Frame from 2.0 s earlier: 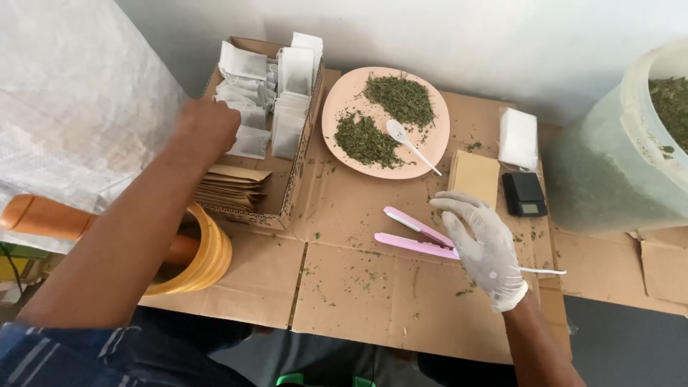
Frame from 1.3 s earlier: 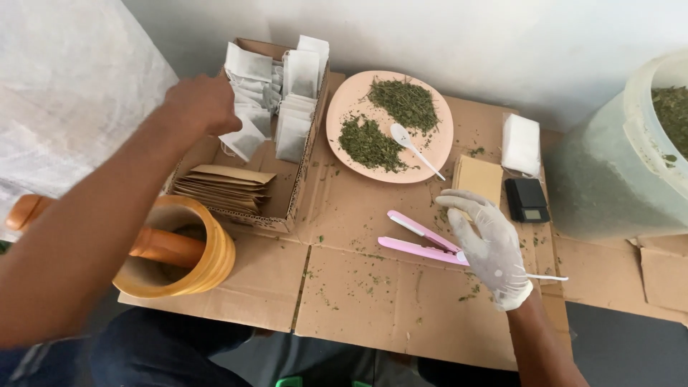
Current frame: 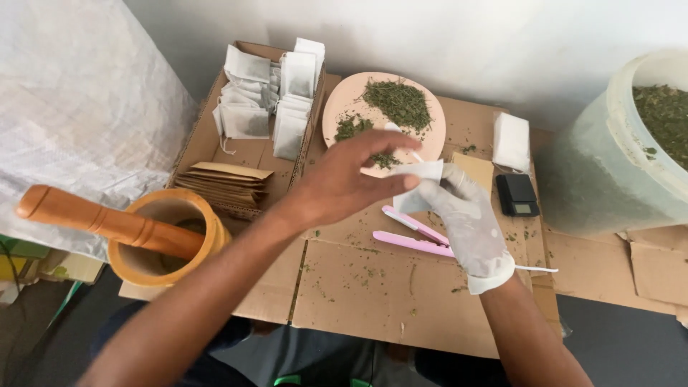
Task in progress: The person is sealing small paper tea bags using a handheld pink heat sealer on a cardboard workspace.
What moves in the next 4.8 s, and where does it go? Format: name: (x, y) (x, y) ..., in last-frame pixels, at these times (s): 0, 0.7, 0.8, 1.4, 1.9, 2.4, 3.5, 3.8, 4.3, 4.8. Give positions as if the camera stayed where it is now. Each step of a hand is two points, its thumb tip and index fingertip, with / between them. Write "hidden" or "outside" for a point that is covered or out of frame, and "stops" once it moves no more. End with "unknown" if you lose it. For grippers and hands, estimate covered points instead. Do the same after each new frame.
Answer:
white filled tea bag: (415, 185) (407, 196) (411, 203) (424, 201) (402, 211) (412, 203) (368, 190) (369, 191) (371, 200) (378, 214)
pink handheld heat sealer: (419, 235) (419, 235) (419, 235) (419, 235) (419, 235) (419, 235) (419, 235) (395, 215) (355, 135) (348, 119)
left hand: (417, 181)/(414, 146) (393, 187)/(398, 182) (384, 181)/(390, 178) (406, 232)/(401, 170) (389, 204)/(381, 159) (390, 249)/(392, 194) (360, 194)/(360, 148) (366, 199)/(365, 153) (366, 208)/(365, 164) (377, 219)/(383, 179)
right hand: (411, 185)/(414, 173) (417, 188)/(417, 182) (421, 191)/(420, 187) (429, 181)/(429, 175) (411, 192)/(411, 184) (421, 179)/(416, 187) (422, 265)/(436, 221) (422, 253)/(426, 227) (425, 235)/(432, 190) (400, 225)/(407, 199)

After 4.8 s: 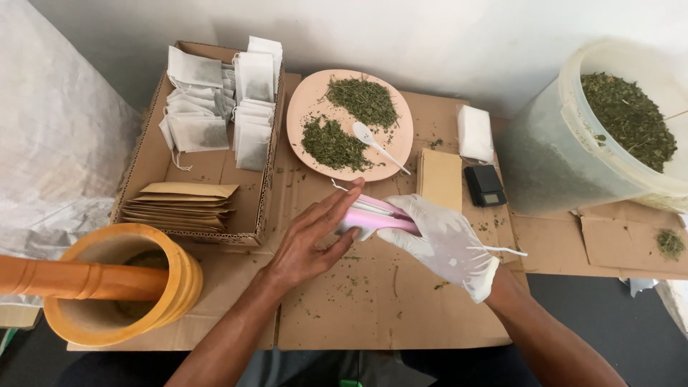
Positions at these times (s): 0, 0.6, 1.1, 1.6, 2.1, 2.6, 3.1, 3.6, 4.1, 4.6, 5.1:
white filled tea bag: (359, 226) (360, 228) (356, 228) (358, 220) (356, 222) (355, 221) (360, 214) stops
pink handheld heat sealer: (389, 218) (389, 218) (381, 216) (381, 212) (378, 212) (378, 211) (382, 204) stops
left hand: (357, 229)/(362, 189) (357, 230)/(356, 189) (355, 225)/(348, 181) (354, 218)/(349, 175) (353, 219)/(344, 174) (351, 216)/(343, 171) (357, 209)/(352, 164) (359, 204)/(354, 159) (359, 206)/(352, 161) stops
right hand: (381, 233)/(384, 204) (384, 229)/(387, 210) (379, 226)/(382, 207) (377, 224)/(380, 203) (375, 224)/(378, 203) (373, 223)/(377, 202) (378, 218)/(382, 199) stops

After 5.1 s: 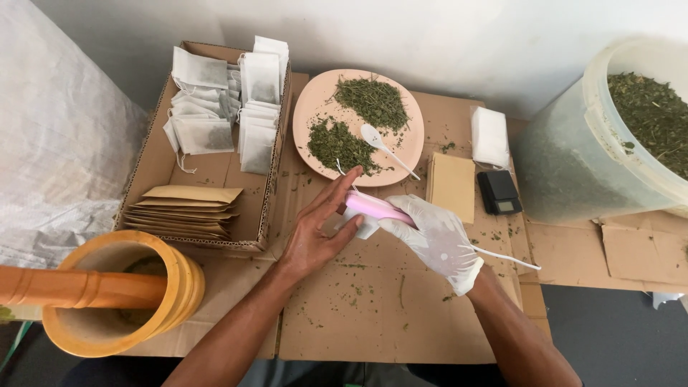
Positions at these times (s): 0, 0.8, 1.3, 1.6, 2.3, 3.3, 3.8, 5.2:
white filled tea bag: (365, 224) (364, 224) (365, 223) (365, 223) (363, 224) (342, 203) (344, 204) (365, 232)
pink handheld heat sealer: (388, 211) (389, 210) (390, 209) (391, 208) (389, 210) (403, 247) (415, 266) (415, 266)
brown paper envelope: (454, 186) (454, 186) (454, 186) (454, 186) (454, 186) (454, 186) (454, 186) (365, 204)
left hand: (362, 216)/(355, 171) (362, 218)/(356, 171) (361, 218)/(355, 171) (360, 218)/(354, 171) (359, 219)/(353, 171) (334, 209)/(315, 158) (336, 209)/(319, 160) (359, 239)/(356, 178)
right hand: (382, 223)/(386, 205) (383, 223)/(386, 206) (383, 223)/(385, 206) (382, 224)/(384, 206) (383, 225)/(384, 206) (399, 263)/(401, 226) (453, 231)/(456, 198) (381, 215)/(379, 200)

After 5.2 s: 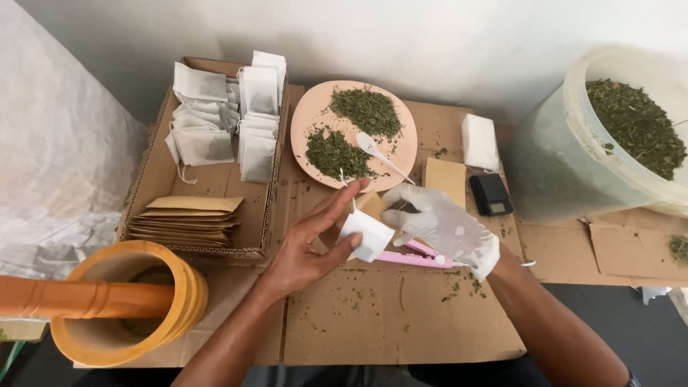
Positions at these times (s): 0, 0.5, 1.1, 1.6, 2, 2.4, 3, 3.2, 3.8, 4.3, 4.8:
white filled tea bag: (367, 234) (369, 243) (366, 240) (422, 198) (379, 212) (391, 243) (395, 249) (395, 242) (396, 219) (396, 199) (405, 208)
brown paper envelope: (364, 209) (353, 233) (355, 233) (349, 228) (355, 230) (372, 226) (374, 233) (377, 237) (377, 231) (368, 223) (367, 224)
left hand: (361, 241)/(357, 183) (359, 241)/(362, 189) (360, 244)/(366, 190) (339, 229)/(288, 161) (355, 238)/(306, 164) (377, 249)/(389, 213) (374, 255)/(382, 223) (378, 259)/(393, 227) (367, 258)/(376, 204) (365, 251)/(357, 202) (372, 251)/(355, 201)
right hand: (380, 219)/(378, 204) (381, 230)/(376, 220) (370, 231)/(371, 224) (423, 196)/(404, 190) (381, 233)/(371, 225) (378, 227)/(383, 231) (378, 224)/(387, 233) (373, 237)/(376, 226) (393, 232)/(395, 215) (396, 212)/(391, 199) (426, 207)/(420, 193)

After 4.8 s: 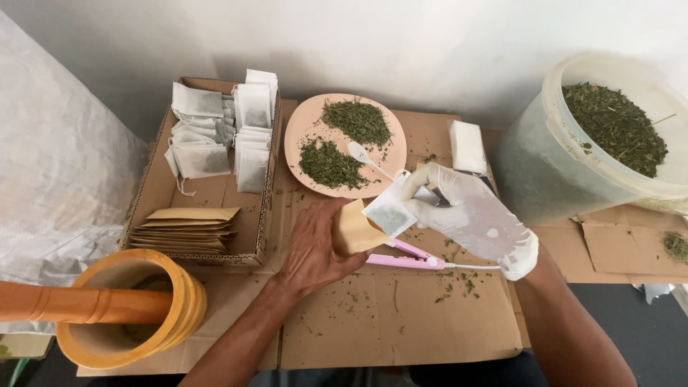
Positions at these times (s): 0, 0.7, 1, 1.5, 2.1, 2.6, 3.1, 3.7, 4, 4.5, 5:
white filled tea bag: (391, 210) (378, 198) (373, 197) (371, 199) (360, 211) hidden hidden hidden hidden hidden hidden
brown paper envelope: (358, 228) (354, 223) (352, 219) (351, 215) (343, 214) (343, 216) (359, 209) (362, 211) (365, 219) (356, 214) (345, 207)
left hand: (364, 253)/(345, 206) (364, 250)/(340, 195) (361, 247)/(335, 193) (359, 239)/(336, 191) (354, 224)/(333, 197) (350, 225)/(333, 205) (340, 219)/(320, 174) (332, 219)/(333, 200) (340, 224)/(342, 202) (342, 222)/(342, 202) (324, 216)/(325, 201)
right hand: (411, 208)/(404, 195) (390, 206)/(380, 196) (368, 213)/(364, 149) (369, 209)/(370, 191) (352, 228)/(347, 213) (330, 238)/(328, 228) (357, 218)/(348, 210) (358, 223)/(342, 215) (354, 235)/(335, 224) (368, 230)/(360, 212) (390, 210)/(399, 184)

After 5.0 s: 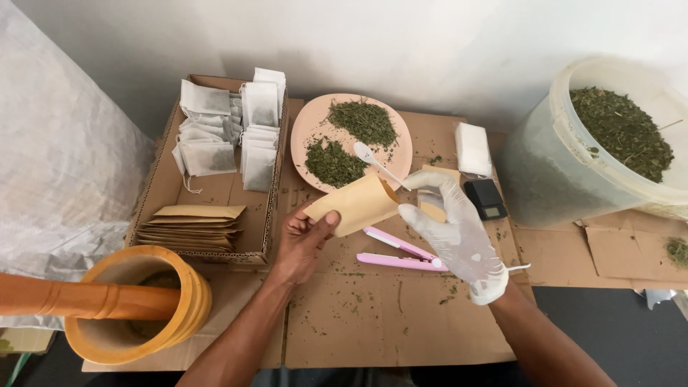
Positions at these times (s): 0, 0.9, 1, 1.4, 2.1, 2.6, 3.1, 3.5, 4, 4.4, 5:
pink handheld heat sealer: (403, 253) (403, 253) (403, 253) (403, 253) (403, 253) (403, 253) (405, 248) (439, 223) (404, 220) (399, 217) (393, 189)
brown paper envelope: (353, 205) (353, 212) (354, 216) (356, 235) (350, 246) (348, 219) (344, 214) (362, 228) (367, 239) (366, 240) (358, 213)
left hand: (332, 214)/(333, 199) (331, 219)/(337, 204) (330, 225)/(336, 212) (354, 215)/(354, 205) (337, 207)/(342, 215) (339, 215)/(344, 213) (327, 210)/(334, 211) (344, 223)/(356, 226) (357, 227)/(370, 235) (353, 229)/(364, 236) (353, 192)/(359, 198)
right hand: (399, 210)/(409, 184) (361, 228)/(372, 193) (366, 220)/(371, 204) (371, 225)/(373, 219) (370, 218)/(368, 221) (394, 215)/(397, 194) (402, 272)/(406, 240) (420, 249)/(426, 213) (395, 244)/(398, 215) (392, 237)/(393, 216) (379, 206)/(384, 185)

